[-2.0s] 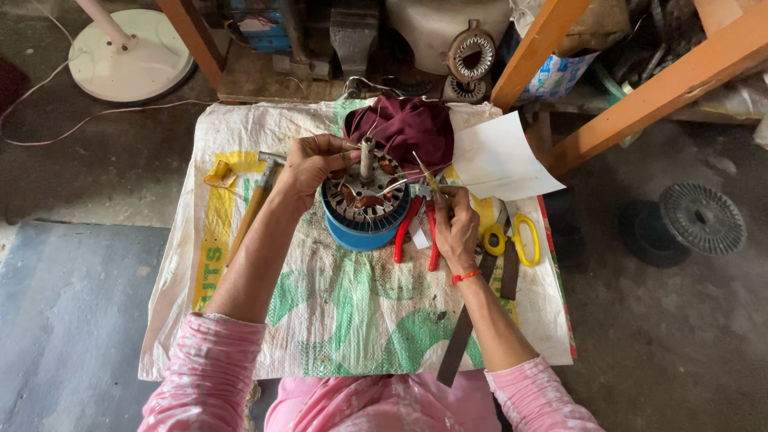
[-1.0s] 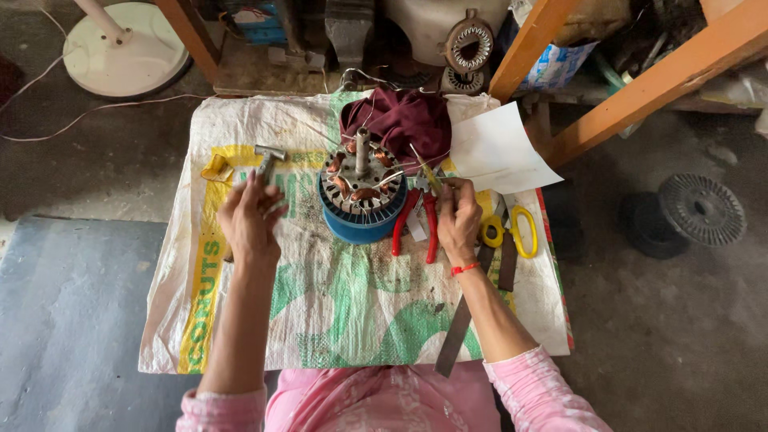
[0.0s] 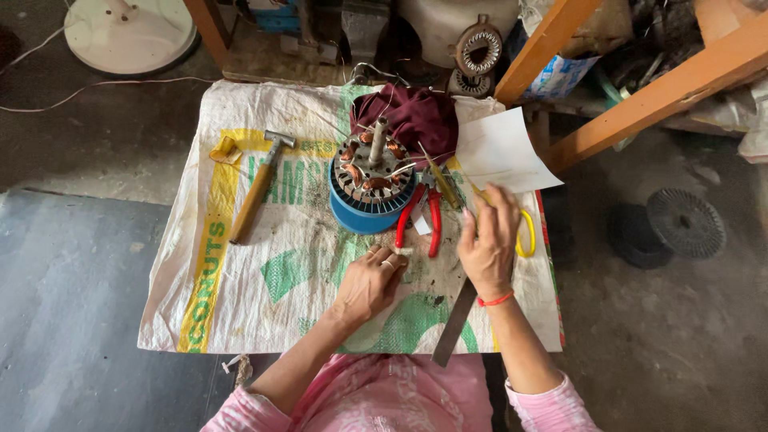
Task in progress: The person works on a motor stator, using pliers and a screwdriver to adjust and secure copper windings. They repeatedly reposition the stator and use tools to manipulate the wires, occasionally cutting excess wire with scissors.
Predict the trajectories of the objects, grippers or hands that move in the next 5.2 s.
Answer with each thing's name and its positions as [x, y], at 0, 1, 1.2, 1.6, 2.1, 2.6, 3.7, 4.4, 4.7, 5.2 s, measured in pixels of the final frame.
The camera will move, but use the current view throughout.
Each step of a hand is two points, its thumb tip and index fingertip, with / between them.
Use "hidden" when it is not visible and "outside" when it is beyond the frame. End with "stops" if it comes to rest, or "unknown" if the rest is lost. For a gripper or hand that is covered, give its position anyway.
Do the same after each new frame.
yellow-handled scissors: [518, 228] [518, 228] [518, 228] [518, 228] [518, 228] [496, 218] [492, 308] [484, 298] [460, 287] [452, 284]
left hand: [403, 268]/[403, 258] [401, 266]/[396, 252] [401, 267]/[397, 251] [397, 268]/[399, 253] [397, 262]/[394, 253] [392, 266]/[391, 251] [381, 202]/[372, 210] [349, 196]/[350, 200] [346, 198]/[352, 201] [347, 204]/[355, 201]
right hand: [462, 212]/[468, 202] [438, 215]/[440, 214] [437, 215]/[438, 213] [436, 214]/[439, 213] [468, 208]/[476, 203] [484, 231]/[498, 226] [505, 346]/[498, 303] [502, 358]/[482, 299] [484, 328]/[461, 284] [477, 314]/[461, 291]

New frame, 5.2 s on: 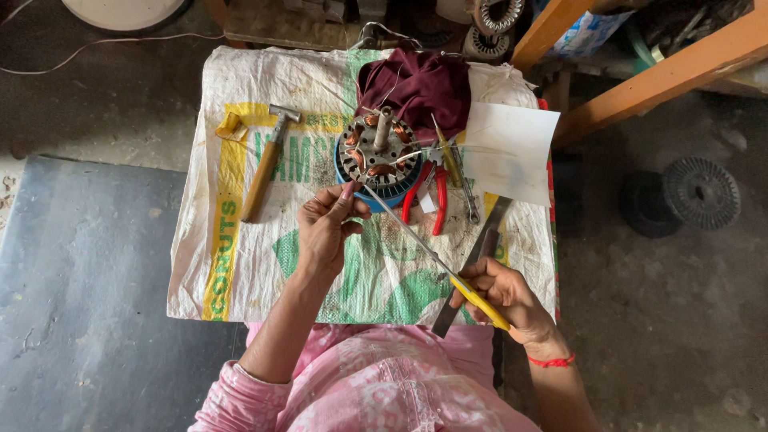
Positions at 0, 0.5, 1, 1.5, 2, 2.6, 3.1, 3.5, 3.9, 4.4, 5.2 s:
yellow-handled scissors: [452, 275] [447, 272] [444, 270] [443, 271] [442, 269] [446, 266] [454, 265] [500, 269] [502, 221] [473, 216] [473, 226]
left hand: [349, 190]/[358, 186] [349, 192]/[357, 188] [351, 190]/[357, 187] [352, 192]/[358, 187] [353, 191]/[359, 188] [353, 189]/[360, 187] [353, 191]/[360, 188] [341, 214]/[348, 208] [338, 208]/[332, 195] [358, 181]/[360, 187] [350, 174]/[354, 178]
right hand: [475, 305]/[462, 279] [472, 302]/[458, 275] [472, 298]/[457, 272] [472, 301]/[454, 274] [462, 297]/[453, 276] [469, 292]/[460, 272] [472, 289]/[464, 270] [522, 293]/[514, 273] [501, 244]/[512, 228] [459, 212]/[467, 196] [360, 170]/[365, 142]

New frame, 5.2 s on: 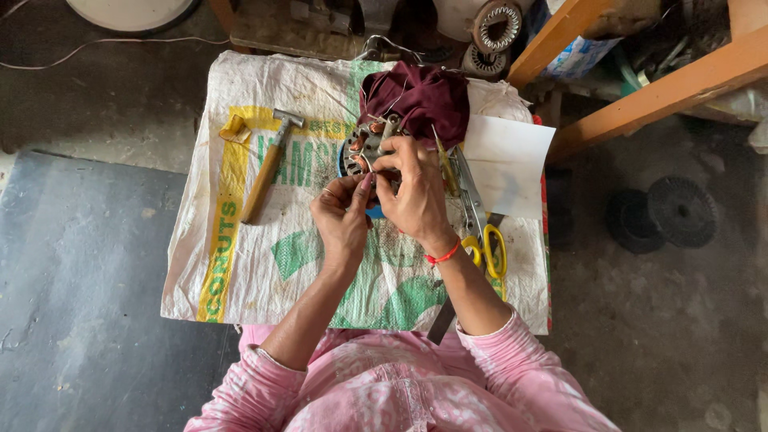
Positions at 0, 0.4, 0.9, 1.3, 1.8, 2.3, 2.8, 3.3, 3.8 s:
left hand: [366, 178]/[369, 182] [370, 177]/[368, 177] [374, 177]/[374, 174] [349, 199]/[349, 187] [363, 166]/[378, 148] [369, 160]/[380, 156] [367, 161]/[379, 156] [370, 170]/[375, 159] [368, 168]/[372, 161]
right hand: [378, 174]/[385, 147] [379, 171]/[387, 148] [384, 166]/[396, 148] [385, 166]/[392, 154] [375, 179]/[404, 147] [363, 181]/[396, 149] [370, 174]/[392, 157] [366, 176]/[384, 164] [372, 178]/[381, 165]

